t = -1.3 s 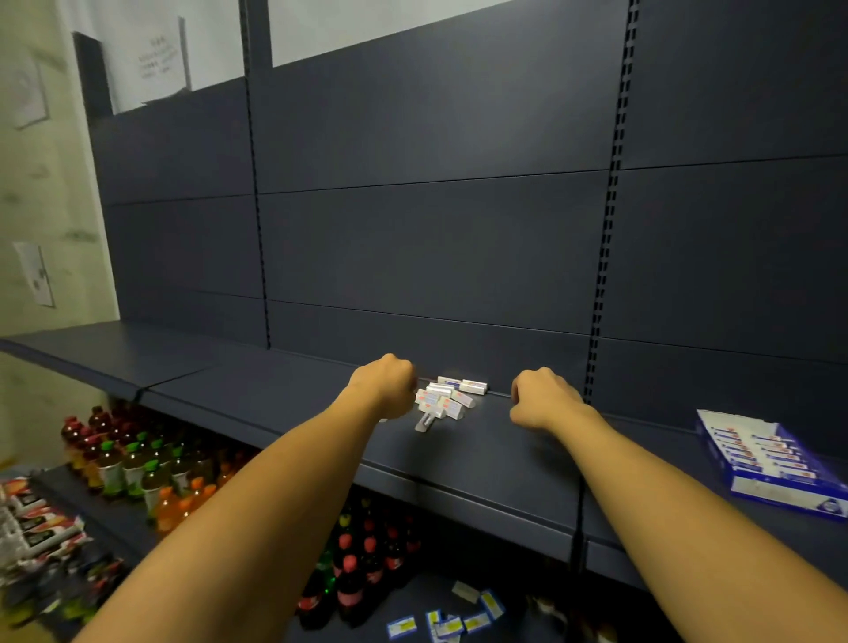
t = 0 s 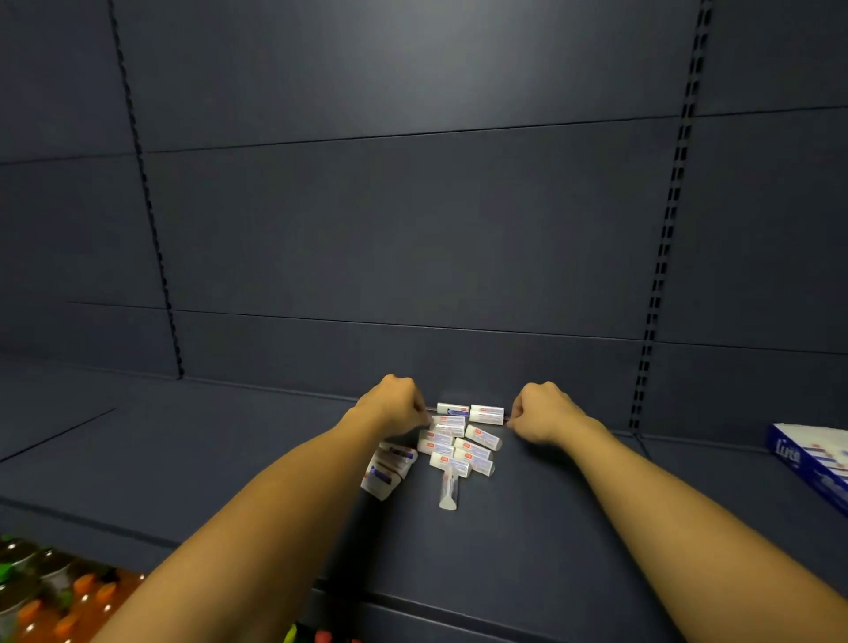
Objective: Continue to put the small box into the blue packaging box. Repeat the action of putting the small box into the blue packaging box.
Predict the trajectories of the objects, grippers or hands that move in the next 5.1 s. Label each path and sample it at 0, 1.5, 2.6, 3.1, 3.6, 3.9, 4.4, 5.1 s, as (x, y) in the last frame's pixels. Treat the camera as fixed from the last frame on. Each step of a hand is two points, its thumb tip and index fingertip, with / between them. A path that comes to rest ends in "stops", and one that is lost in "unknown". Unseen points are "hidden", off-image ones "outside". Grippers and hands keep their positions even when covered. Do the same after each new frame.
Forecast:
small white and blue box: (449, 422) (428, 417) (579, 444) (728, 488) (833, 483) outside (846, 459) outside
small white and blue box: (484, 437) (479, 428) (666, 484) outside outside outside outside outside
left hand: (430, 419)/(419, 421) (411, 417)/(418, 415) (556, 448)/(560, 439) (703, 488)/(711, 484) (828, 489)/(827, 478) outside/(842, 459) (842, 461)/(839, 454) outside
right hand: (516, 421)/(514, 425) (488, 436)/(492, 428) (689, 491)/(687, 485) outside outside outside outside outside

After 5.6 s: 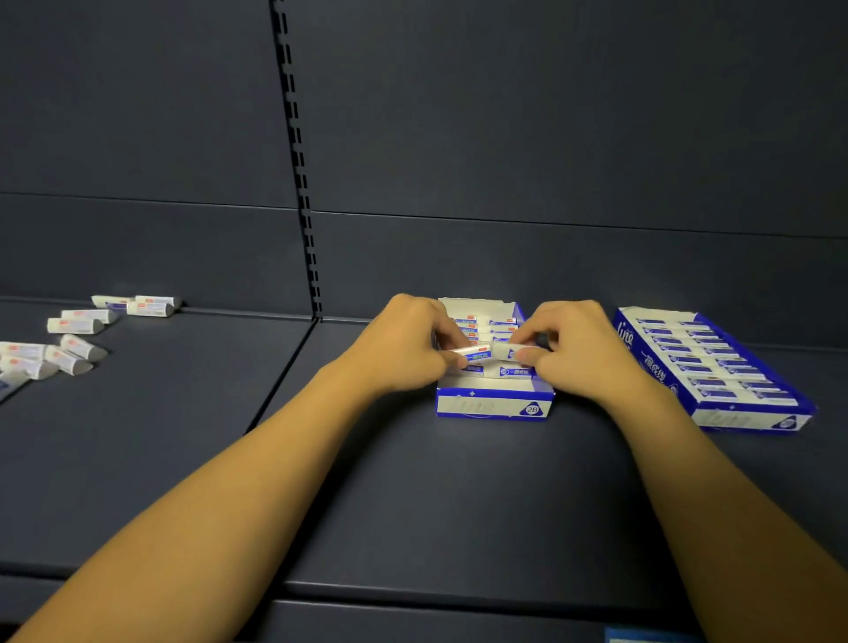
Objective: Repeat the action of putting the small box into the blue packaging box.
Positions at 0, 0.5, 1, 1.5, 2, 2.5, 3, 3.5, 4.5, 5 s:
small white and blue box: (472, 354) (470, 367) (471, 377) (470, 376) (469, 379) (470, 377) (471, 377) (470, 379) hidden hidden
small white and blue box: (507, 351) (504, 350) (501, 358) (502, 362) (503, 374) (501, 379) (500, 380) (517, 381) hidden hidden
left hand: (463, 359)/(467, 347) (460, 365)/(466, 349) (459, 370)/(466, 358) (463, 373)/(463, 354) (463, 374)/(462, 357) (460, 370)/(459, 356) (462, 374)/(460, 362) (410, 338)/(417, 338) outside outside
right hand: (515, 350)/(512, 338) (515, 349)/(512, 336) (508, 358)/(506, 340) (508, 361)/(503, 343) (511, 375)/(511, 364) (508, 379)/(507, 364) (508, 382)/(512, 369) (495, 330)/(487, 326) (199, 384)/(203, 373) (20, 391)/(36, 380)

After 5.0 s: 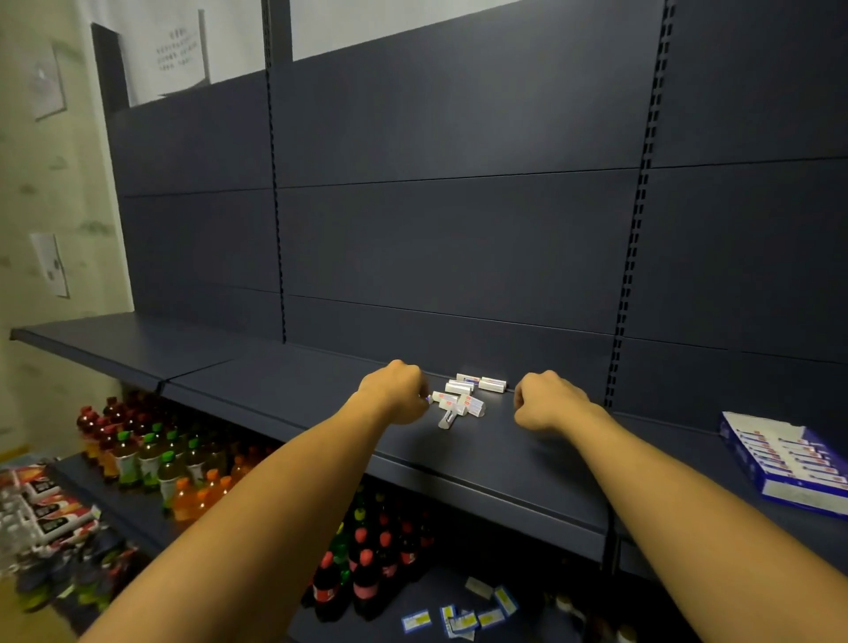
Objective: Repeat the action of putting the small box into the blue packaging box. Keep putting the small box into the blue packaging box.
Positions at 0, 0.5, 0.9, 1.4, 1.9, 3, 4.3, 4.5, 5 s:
small white and blue box: (461, 384) (461, 384) (461, 384) (461, 384) (457, 383) (480, 370) (688, 450) (722, 452) (762, 429)
small white and blue box: (472, 402) (472, 402) (472, 402) (472, 402) (472, 400) (514, 388) (784, 518) (826, 519) outside
left hand: (419, 396)/(422, 397) (418, 382)/(422, 384) (440, 369)/(443, 376) (459, 380)/(455, 382) (449, 384)/(453, 378) (473, 376)/(475, 372) (672, 454)/(674, 441) (709, 453)/(704, 439) (749, 425)/(742, 419)
right hand: (531, 413)/(523, 410) (501, 389)/(498, 388) (500, 394)/(502, 396) (494, 393)/(501, 396) (474, 396)/(484, 398) (523, 391)/(523, 388) (793, 525)/(817, 519) (834, 525)/outside outside

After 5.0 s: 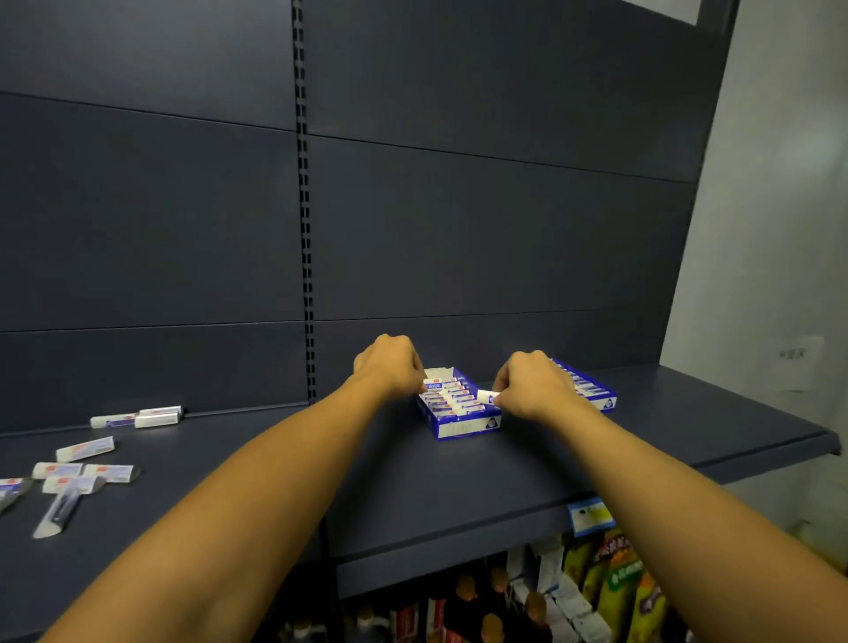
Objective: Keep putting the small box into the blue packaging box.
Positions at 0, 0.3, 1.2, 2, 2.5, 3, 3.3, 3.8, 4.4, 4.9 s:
small white and blue box: (432, 384) (444, 381) (448, 400) (450, 411) (449, 416) (450, 418) (449, 417) (452, 415) (446, 415) hidden
small white and blue box: (488, 396) (474, 384) (467, 400) (468, 407) (468, 411) (469, 415) (466, 413) (468, 412) (476, 410) hidden
left hand: (423, 384)/(418, 380) (433, 383)/(432, 380) (445, 403)/(443, 395) (443, 411)/(444, 406) (441, 412)/(441, 407) (443, 412)/(442, 408) (443, 411)/(440, 405) (444, 411)/(443, 408) (399, 391)/(399, 387) (234, 426)/(231, 411)
right hand: (498, 398)/(494, 396) (484, 388)/(480, 385) (470, 401)/(467, 394) (472, 408)/(467, 400) (474, 410)/(467, 401) (473, 414)/(467, 408) (472, 414)/(463, 407) (470, 414)/(466, 408) (455, 389)/(449, 386) (369, 406)/(362, 405)

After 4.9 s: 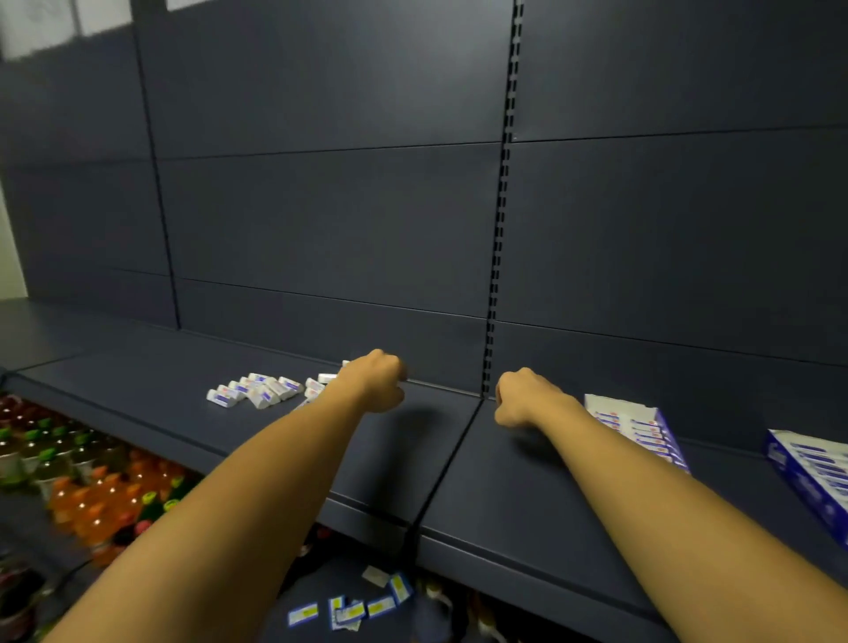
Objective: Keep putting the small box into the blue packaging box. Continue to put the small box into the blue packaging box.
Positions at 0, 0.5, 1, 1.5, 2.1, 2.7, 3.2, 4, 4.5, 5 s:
small white and blue box: (354, 366) (354, 366) (354, 366) (354, 366) (357, 366) (338, 364) (334, 360) (364, 363) (390, 376) (444, 404)
small white and blue box: (379, 368) (379, 368) (379, 368) (379, 368) (379, 368) (371, 369) (375, 373) (406, 376) (454, 410) (505, 440)
left hand: (396, 390)/(402, 379) (290, 377)/(303, 372) (295, 364)/(306, 364) (331, 352)/(335, 353) (350, 364)/(354, 361) (331, 363)/(338, 359) (328, 359)/(333, 355) (355, 359)/(362, 355) (376, 371)/(383, 366) (426, 399)/(433, 395)
right hand: (511, 413)/(507, 409) (388, 388)/(389, 389) (376, 373)/(377, 371) (396, 363)/(388, 362) (385, 370)/(382, 369) (380, 364)/(374, 369) (380, 370)/(375, 372) (404, 376)/(405, 374) (451, 410)/(459, 405) (513, 442)/(512, 438)

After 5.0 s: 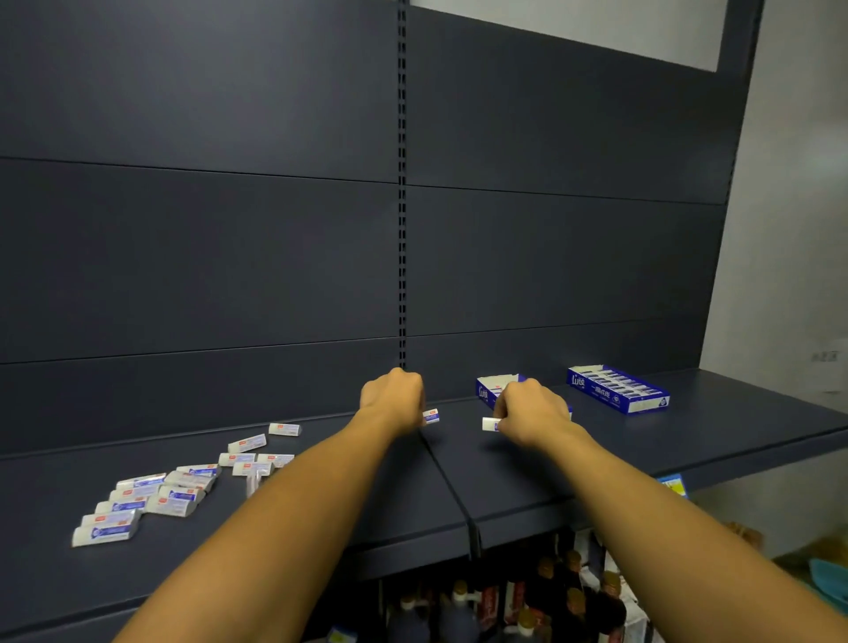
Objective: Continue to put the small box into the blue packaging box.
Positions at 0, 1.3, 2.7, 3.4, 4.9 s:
small white and blue box: (429, 416) (514, 369) (524, 414) stops
small white and blue box: (492, 424) (530, 381) (539, 408) (541, 414) (544, 417)
left hand: (411, 418)/(413, 413) (507, 370)/(506, 370) (521, 412)/(520, 409) (523, 414)/(521, 409) (519, 416)/(525, 416)
right hand: (508, 421)/(500, 420) (533, 381)/(529, 378) (542, 406)/(536, 400) (545, 413)/(540, 407) (548, 415)/(544, 414)

